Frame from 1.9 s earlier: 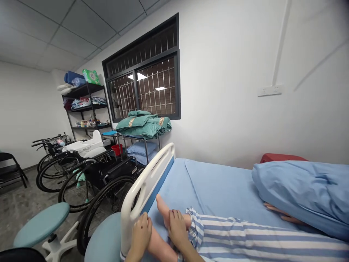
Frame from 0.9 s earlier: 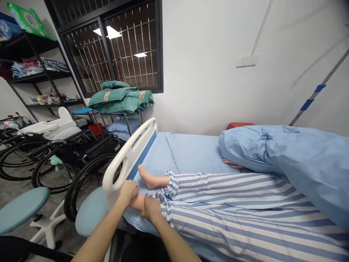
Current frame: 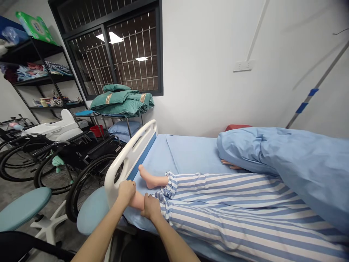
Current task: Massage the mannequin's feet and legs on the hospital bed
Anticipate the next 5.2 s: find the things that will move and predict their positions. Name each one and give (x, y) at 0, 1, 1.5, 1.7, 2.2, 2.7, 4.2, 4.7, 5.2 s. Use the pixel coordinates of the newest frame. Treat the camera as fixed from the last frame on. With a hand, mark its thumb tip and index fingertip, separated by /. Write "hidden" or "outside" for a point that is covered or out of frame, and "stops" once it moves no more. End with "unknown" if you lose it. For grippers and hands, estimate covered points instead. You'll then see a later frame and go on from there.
left hand: (133, 184)/(132, 187) (133, 183)/(132, 186) (137, 184)/(136, 186) (139, 186)/(137, 188) (137, 182)/(136, 186) (132, 183)/(131, 186) (131, 182)/(131, 189) (138, 187)/(138, 194) unknown
right hand: (144, 213)/(146, 199) (144, 213)/(146, 199) (144, 213)/(146, 199) (144, 212)/(146, 199) (144, 212)/(146, 199) (144, 212)/(146, 199) (146, 194)/(146, 187) (149, 191)/(150, 175) (152, 186)/(151, 177)

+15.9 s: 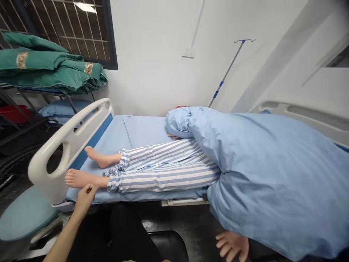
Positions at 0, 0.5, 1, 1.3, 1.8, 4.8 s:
left hand: (99, 185)/(93, 194) (105, 183)/(99, 192) (117, 167)/(115, 171) (115, 173)/(116, 174) (103, 177)/(108, 174) (118, 145)/(118, 149)

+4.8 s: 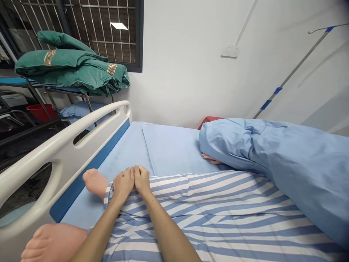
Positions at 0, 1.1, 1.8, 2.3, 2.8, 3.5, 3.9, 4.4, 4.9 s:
left hand: (132, 169)/(132, 174) (144, 160)/(144, 170) (146, 167)/(148, 176) (150, 167)/(150, 176) (160, 167)/(160, 176) (168, 162)/(167, 171) (173, 165)/(172, 174) (173, 165)/(171, 174) (169, 167)/(167, 175)
right hand: (136, 165)/(136, 175) (148, 162)/(146, 172) (150, 161)/(151, 171) (158, 165)/(157, 175) (164, 163)/(162, 173) (172, 162)/(171, 172) (176, 159)/(177, 167) (179, 163)/(181, 173) (180, 163)/(182, 173)

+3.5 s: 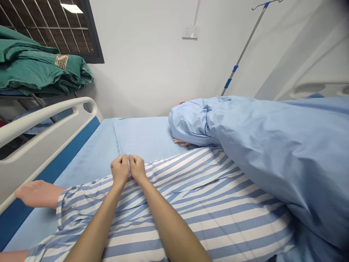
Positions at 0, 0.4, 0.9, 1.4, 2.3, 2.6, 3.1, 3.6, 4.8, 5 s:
left hand: (126, 156)/(126, 165) (134, 157)/(133, 167) (133, 158)/(132, 167) (130, 160)/(128, 169) (143, 154)/(143, 163) (145, 155)/(144, 164) (157, 151)/(158, 160) (158, 152)/(158, 160) (169, 148)/(169, 155) (172, 143)/(173, 149)
right hand: (131, 155)/(131, 165) (136, 151)/(138, 159) (139, 154)/(142, 163) (139, 154)/(142, 163) (146, 148)/(150, 157) (154, 149)/(157, 159) (159, 146)/(162, 154) (163, 148)/(166, 157) (172, 144)/(173, 153) (177, 141)/(178, 150)

